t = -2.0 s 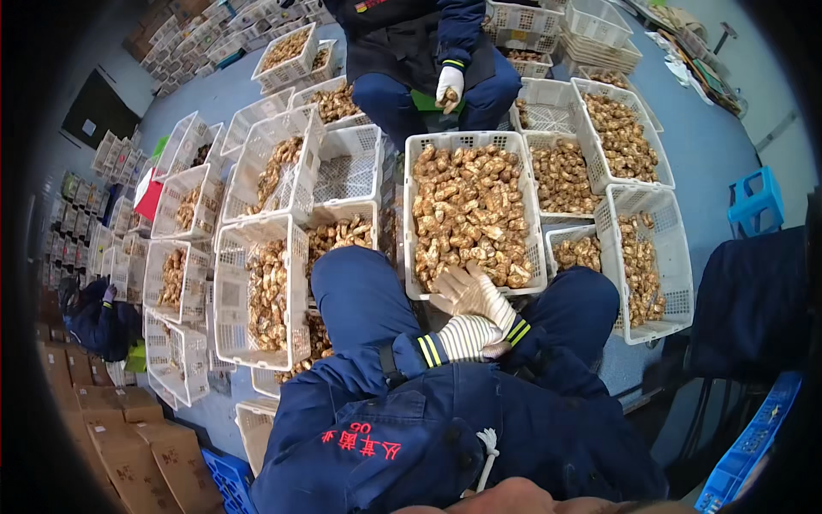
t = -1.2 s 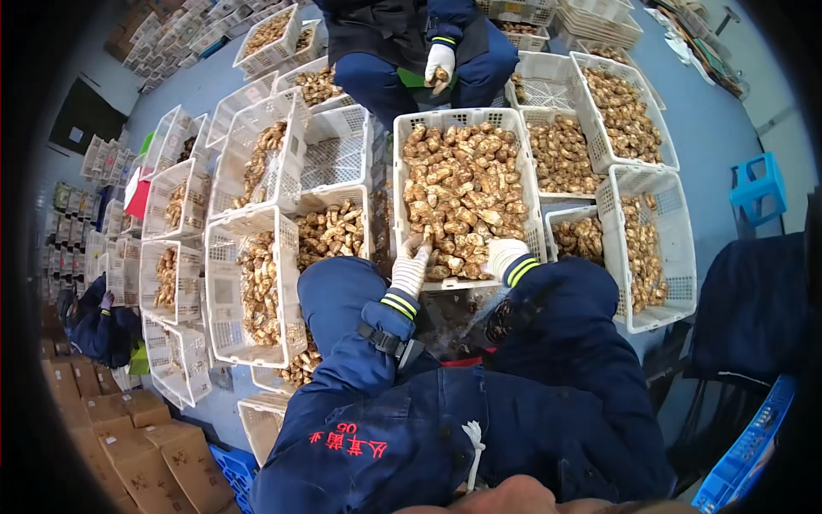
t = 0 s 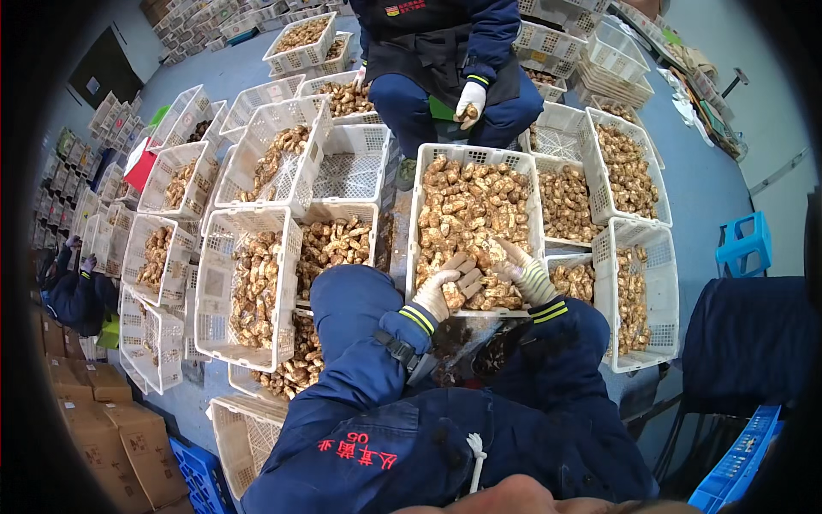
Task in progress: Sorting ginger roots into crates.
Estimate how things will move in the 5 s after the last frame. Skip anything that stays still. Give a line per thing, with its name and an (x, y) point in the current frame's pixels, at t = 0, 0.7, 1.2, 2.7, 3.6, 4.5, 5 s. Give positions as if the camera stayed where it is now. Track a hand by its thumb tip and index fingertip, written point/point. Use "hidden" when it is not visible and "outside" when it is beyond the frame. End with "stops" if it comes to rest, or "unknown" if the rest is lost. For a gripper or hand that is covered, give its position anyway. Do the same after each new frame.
small ginger root: (453, 296) (452, 292) (423, 284) (363, 317) (417, 313) (417, 304) (281, 334)
long ginger root: (496, 251) (479, 251) (429, 250) hidden hidden hidden hidden
thick pale ginger root: hidden hidden hidden hidden (471, 264) (431, 290) (280, 320)
left hand: (457, 275)/(464, 258) (453, 269)/(458, 250) (421, 250)/(428, 232) (345, 274)/(364, 264) (421, 290)/(432, 267) (401, 279)/(425, 268) (264, 316)/(276, 300)
right hand: (503, 266)/(499, 240) (491, 270)/(495, 234) (510, 255)/(515, 230) (511, 267)/(514, 252) (467, 277)/(483, 250) (452, 298)/(457, 268) (465, 322)/(465, 308)

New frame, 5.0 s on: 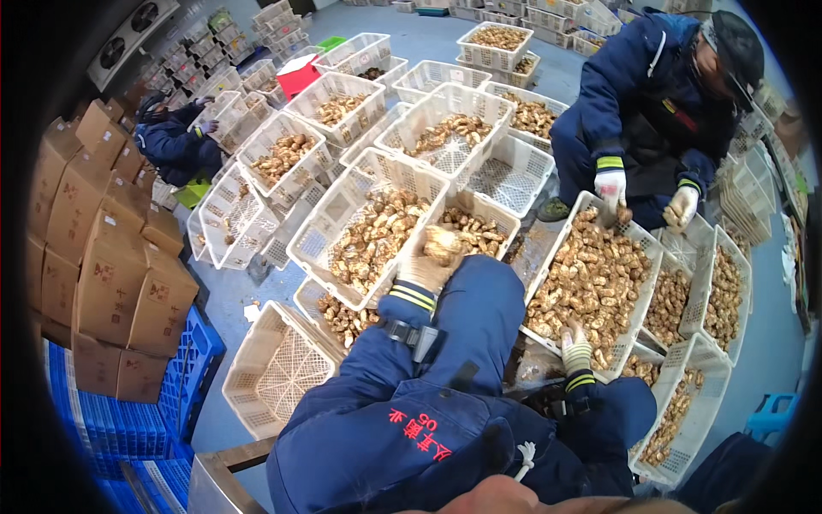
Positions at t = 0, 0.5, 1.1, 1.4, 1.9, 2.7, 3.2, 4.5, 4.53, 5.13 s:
knobby brown ginger root: hidden hidden hidden (584, 270) (583, 306) hidden hidden (558, 351) (558, 351) (551, 346)
left hand: (434, 227)/(449, 222) (423, 213)/(432, 209) (547, 244)/(545, 236) (556, 255)/(556, 249) (582, 294)/(585, 295) (545, 389)/(543, 395) (543, 393)/(545, 395) (570, 327)/(575, 341) (571, 326)/(576, 342) (560, 325)/(569, 346)
right hand: (571, 331)/(575, 321) (565, 321)/(566, 311) (564, 290)/(577, 268) (587, 277)/(588, 261) (584, 318)/(593, 300) (550, 393)/(559, 390) (545, 397)/(552, 390) (570, 352)/(574, 344) (572, 351)/(574, 344) (559, 358)/(562, 351)

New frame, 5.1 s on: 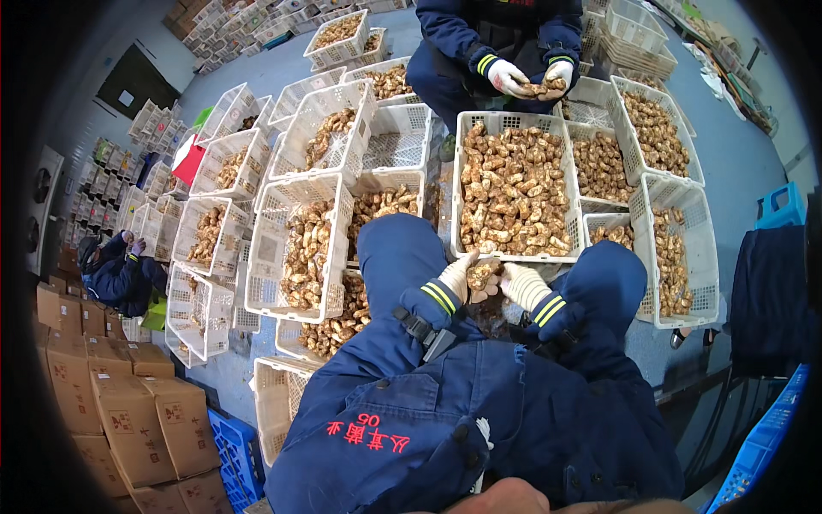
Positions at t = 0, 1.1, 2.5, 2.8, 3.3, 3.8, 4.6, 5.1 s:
knobby brown ginger root: (483, 272) (483, 274) (483, 263) (487, 257) (494, 256) (497, 262) (488, 261) (414, 237)
left hand: (475, 249)/(497, 263) (474, 244)/(493, 255) (469, 243)/(473, 234) (491, 253)/(482, 233) (499, 272)/(490, 235) (506, 276)/(494, 237) (472, 239)/(495, 250) (411, 237)/(414, 222)
right hand: (501, 279)/(502, 272) (502, 257)/(501, 258) (501, 257)/(502, 248) (492, 265)/(493, 250) (498, 255)/(510, 245) (511, 248)/(518, 253) (506, 261)/(499, 247) (499, 261)/(502, 243)

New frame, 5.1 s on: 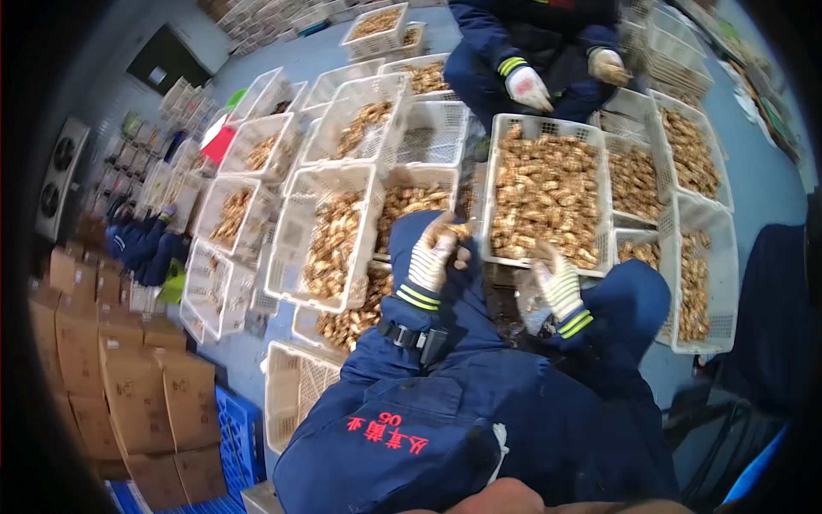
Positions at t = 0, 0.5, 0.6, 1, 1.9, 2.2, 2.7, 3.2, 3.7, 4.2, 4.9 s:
knobby brown ginger root: (453, 231) (355, 329) hidden hidden hidden hidden hidden hidden hidden hidden hidden
pale ginger root: hidden hidden hidden (495, 217) (318, 234) hidden hidden hidden hidden hidden hidden
slender ginger root: hidden hidden hidden hidden hidden (501, 214) (501, 215) (472, 216) (480, 221) (493, 221) hidden
left hand: (451, 231)/(454, 217) (346, 331)/(359, 325) (358, 299)/(368, 297) (383, 222)/(390, 213) (306, 233)/(321, 228) (387, 195)/(400, 189) (485, 213)/(488, 205) (460, 194)/(462, 195) (470, 197)/(474, 198) (490, 198)/(499, 201) (362, 285)/(354, 286)
right hand: (533, 264)/(537, 246) (523, 254)/(528, 238) (526, 236)/(533, 219) (496, 228)/(497, 205) (493, 227)/(493, 228) (500, 217)/(500, 212) (510, 222)/(507, 214) (494, 240)/(497, 223) (498, 245)/(500, 238) (531, 195)/(533, 198) (521, 235)/(521, 223)

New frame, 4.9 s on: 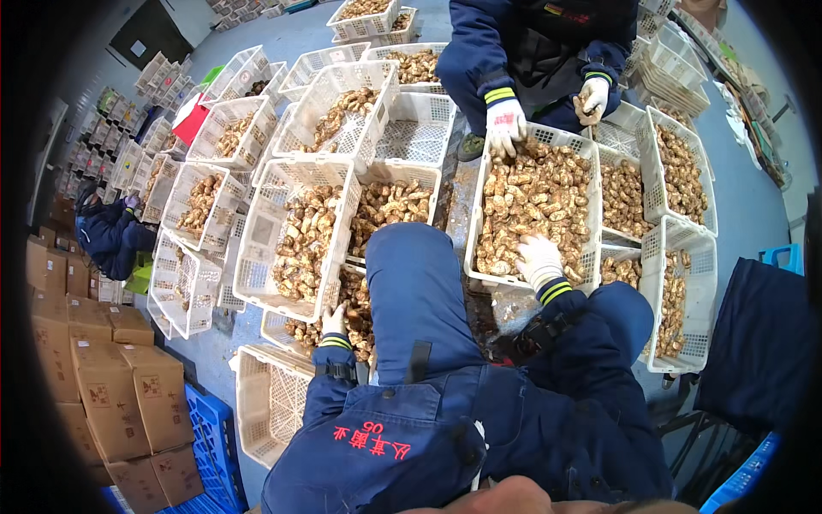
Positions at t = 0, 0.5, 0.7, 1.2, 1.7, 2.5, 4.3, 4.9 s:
white plastic crate full of ginger: (536, 208) (536, 208) (536, 208) (536, 208) (536, 208) (536, 208) (554, 207) (547, 201)
tan ginger root: hidden hidden hidden (532, 247) (503, 244) hidden hidden hidden
left hand: (341, 301)/(332, 299) (413, 203)/(418, 189) (487, 230)/(488, 223) (496, 234)/(495, 225) (491, 225)/(496, 228) (487, 228)/(495, 228) (501, 214)/(517, 222) (504, 219)/(515, 225)
right hand: (518, 262)/(519, 248) (536, 246)/(540, 227) (545, 237)/(548, 222) (537, 260)/(543, 238) (524, 228)/(524, 222) (536, 235)/(522, 229) (630, 215)/(623, 207) (586, 232)/(584, 228)

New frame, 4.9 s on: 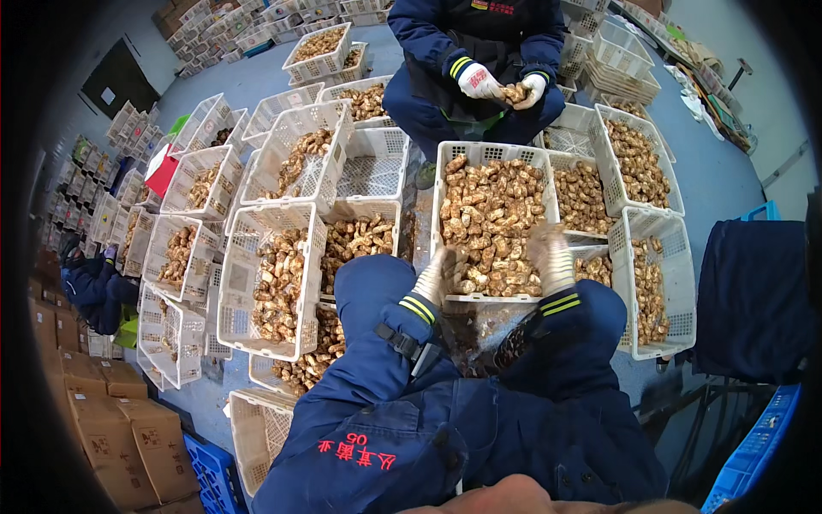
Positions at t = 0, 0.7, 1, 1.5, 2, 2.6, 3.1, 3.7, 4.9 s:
stubby ginger root: hidden hidden hidden hidden (459, 217) (434, 244) (433, 242) (431, 239) (299, 391)
left hand: (444, 246)/(458, 250) (451, 257)/(458, 261) (449, 255)/(456, 258) (452, 256)/(456, 260) (455, 250)/(455, 247) (443, 245)/(443, 240) (446, 242)/(440, 235) (441, 240)/(442, 235) (302, 385)/(307, 389)
right hand: (526, 244)/(525, 240) (513, 272)/(513, 263) (507, 264)/(514, 254) (499, 251)/(502, 235) (465, 223)/(473, 207) (453, 234)/(446, 230) (494, 218)/(494, 212) (471, 213)/(478, 201) (488, 293)/(499, 278)

